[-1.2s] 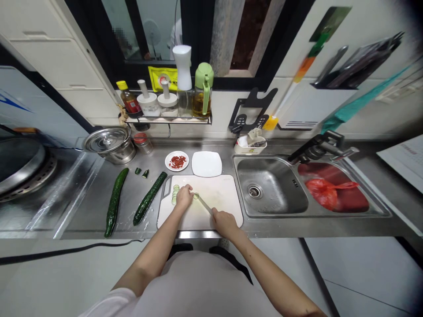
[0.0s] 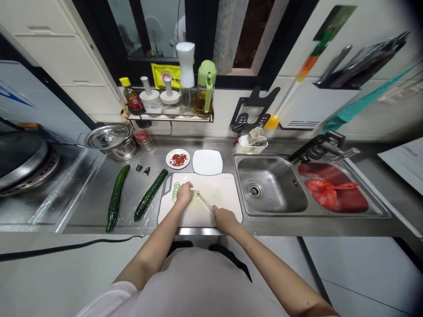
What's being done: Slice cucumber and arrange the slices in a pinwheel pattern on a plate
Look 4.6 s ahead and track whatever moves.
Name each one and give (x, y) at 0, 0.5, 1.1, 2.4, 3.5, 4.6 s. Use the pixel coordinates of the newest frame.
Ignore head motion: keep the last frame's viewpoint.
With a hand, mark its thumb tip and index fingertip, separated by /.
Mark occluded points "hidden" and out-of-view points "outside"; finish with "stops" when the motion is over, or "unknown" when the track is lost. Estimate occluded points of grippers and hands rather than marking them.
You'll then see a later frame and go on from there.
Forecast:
kitchen knife with black handle: (209, 206) (210, 210) (208, 209) (219, 215) (239, 204) (235, 190)
left hand: (192, 190)/(192, 188) (192, 190)/(192, 188) (193, 191)/(192, 188) (187, 198)/(187, 196) (183, 192)/(183, 189) (193, 171)/(193, 166)
right hand: (219, 215)/(215, 212) (220, 218)/(216, 216) (218, 216)/(214, 212) (222, 213)/(222, 212) (237, 197)/(240, 193) (226, 166)/(226, 164)

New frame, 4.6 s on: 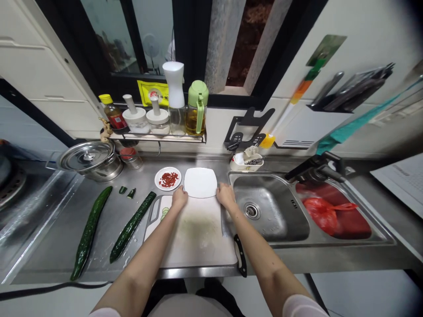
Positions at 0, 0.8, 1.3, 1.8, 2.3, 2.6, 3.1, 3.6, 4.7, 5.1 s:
white square plate: (200, 182) (201, 185) (198, 201) (194, 222) stops
thin cucumber slice: hidden hidden hidden hidden (160, 232) (160, 232) (160, 232) (162, 229) (183, 224) (185, 225)
left hand: (184, 193)/(184, 187) (184, 195)/(185, 193) (179, 209)/(180, 204) (175, 233)/(174, 225) (175, 236)/(175, 229) (174, 237)/(174, 227) (159, 236)/(157, 232) (164, 231)/(160, 232) (184, 225)/(183, 227) (188, 228)/(185, 229)
right hand: (219, 188)/(219, 185) (219, 187)/(219, 184) (218, 201)/(219, 197) (215, 222)/(217, 217) (214, 226)/(214, 220) (214, 227)/(214, 221) (214, 225)/(216, 216) (210, 222)/(209, 215) (188, 227)/(185, 228) (189, 227)/(190, 233)

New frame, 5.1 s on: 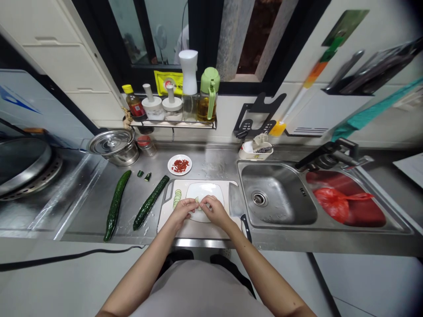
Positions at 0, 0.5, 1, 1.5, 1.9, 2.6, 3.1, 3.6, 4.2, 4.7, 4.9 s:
thin cucumber slice: (198, 202) (201, 201) (203, 198) (204, 189) stops
left hand: (201, 203)/(197, 205) (203, 204)/(200, 205) (205, 198)/(201, 193) (202, 190)/(204, 184) stops
right hand: (201, 203)/(202, 208) (203, 203)/(204, 207) (205, 198)/(205, 203) (207, 190)/(207, 191) (207, 188)/(209, 188) (207, 191)/(207, 190) stops

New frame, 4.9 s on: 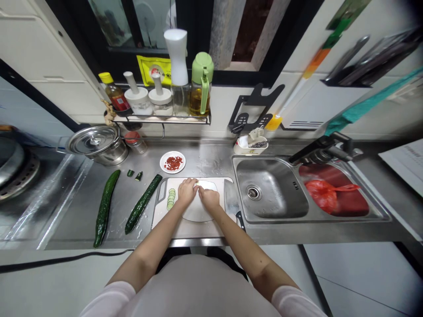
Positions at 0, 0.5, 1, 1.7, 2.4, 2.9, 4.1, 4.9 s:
thin cucumber slice: (170, 206) (170, 206) (169, 207) (169, 207) (181, 210) (189, 207) (191, 207) (195, 200)
left hand: (197, 185)/(198, 183) (197, 185)/(198, 183) (170, 198)/(169, 195) (168, 209)/(167, 208) (179, 209)/(178, 206) (184, 202)/(188, 214) (191, 207)/(187, 204) (193, 200)/(192, 195)
right hand: (199, 190)/(201, 190) (204, 189)/(204, 185) (215, 195)/(214, 192) (214, 203)/(212, 200) (194, 206)/(191, 201) (192, 205)/(191, 207) (192, 207)/(193, 210) (194, 198)/(199, 200)

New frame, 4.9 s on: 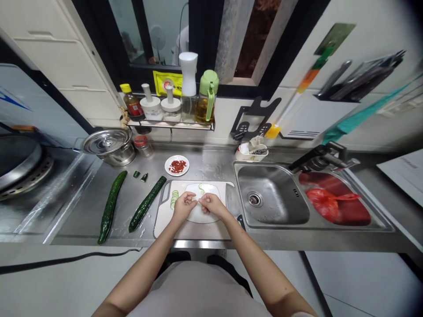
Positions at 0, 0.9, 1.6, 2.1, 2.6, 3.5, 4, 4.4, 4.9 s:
thin cucumber slice: (198, 201) (201, 189) (201, 188) (199, 188) stops
left hand: (196, 201)/(195, 196) (197, 189)/(199, 189) (197, 189)/(199, 189) (197, 189)/(197, 187) (200, 187)/(198, 188) (178, 198)/(178, 197) (173, 207)/(171, 206) (173, 207)/(171, 205) (177, 204)/(175, 204)
right hand: (197, 199)/(202, 201) (205, 186)/(204, 187) (205, 187)/(203, 187) (206, 186)/(207, 185) (207, 188)/(209, 185) (220, 194)/(218, 194) (220, 201)/(218, 201) (219, 203)/(217, 202) (215, 204)/(213, 204)

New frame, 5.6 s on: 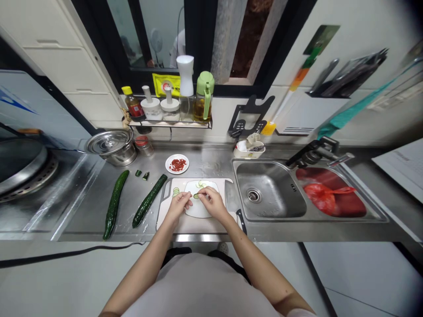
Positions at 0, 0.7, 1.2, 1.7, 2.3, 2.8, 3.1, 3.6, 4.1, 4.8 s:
thin cucumber slice: (196, 195) (196, 193) (197, 193) (199, 195) (205, 201) (209, 203) (212, 200) stops
left hand: (192, 191)/(192, 195) (198, 196)/(194, 188) (200, 195)/(195, 186) (200, 194)/(195, 186) (209, 201)/(204, 194) (209, 205)/(209, 199) (209, 201)/(212, 197) (211, 199)/(214, 196) (212, 196)/(214, 197) (212, 195)/(212, 194)
right hand: (199, 194)/(198, 196) (201, 197)/(199, 197) (200, 196)/(200, 198) (201, 195)/(201, 199) (209, 203)/(208, 206) (213, 206)/(213, 209) (216, 202)/(216, 205) (217, 201)/(216, 201) (217, 203)/(215, 199) (217, 201)/(215, 198)

